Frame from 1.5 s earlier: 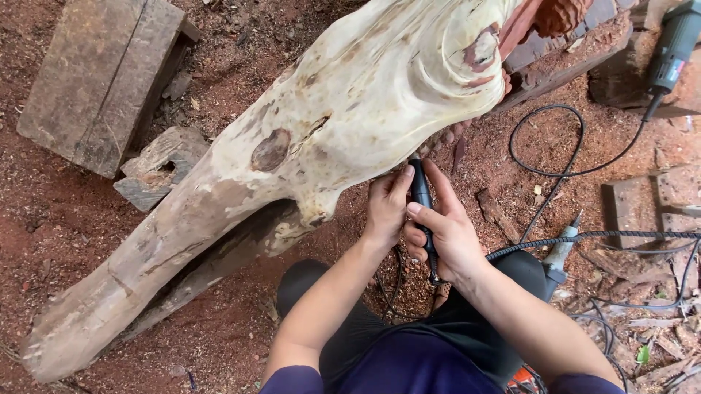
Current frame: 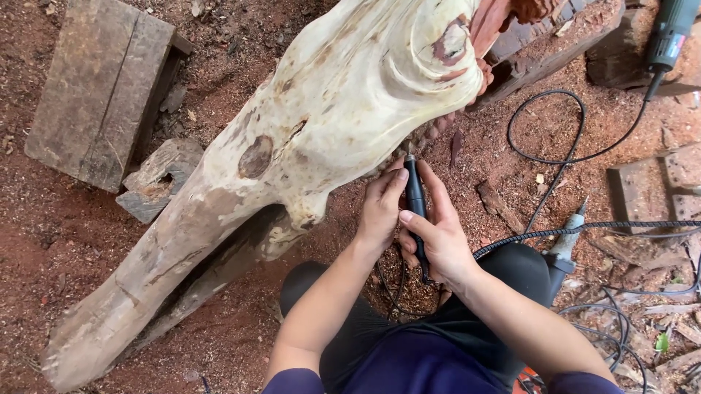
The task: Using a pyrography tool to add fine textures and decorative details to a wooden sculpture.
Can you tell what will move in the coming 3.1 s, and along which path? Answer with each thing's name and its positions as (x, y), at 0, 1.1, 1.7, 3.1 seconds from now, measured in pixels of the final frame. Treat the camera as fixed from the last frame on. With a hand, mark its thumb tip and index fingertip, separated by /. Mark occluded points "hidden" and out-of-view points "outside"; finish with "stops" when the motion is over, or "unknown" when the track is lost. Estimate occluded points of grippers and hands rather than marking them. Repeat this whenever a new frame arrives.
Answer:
black handheld rotary carving tool: (416, 199) (453, 187) (456, 186) (472, 188)
left hand: (411, 168)/(424, 192) (442, 172)/(450, 183) (445, 174)/(452, 180) (469, 180)/(478, 174)
right hand: (404, 218)/(422, 166) (450, 209)/(451, 161) (452, 209)/(455, 160) (459, 212)/(473, 163)

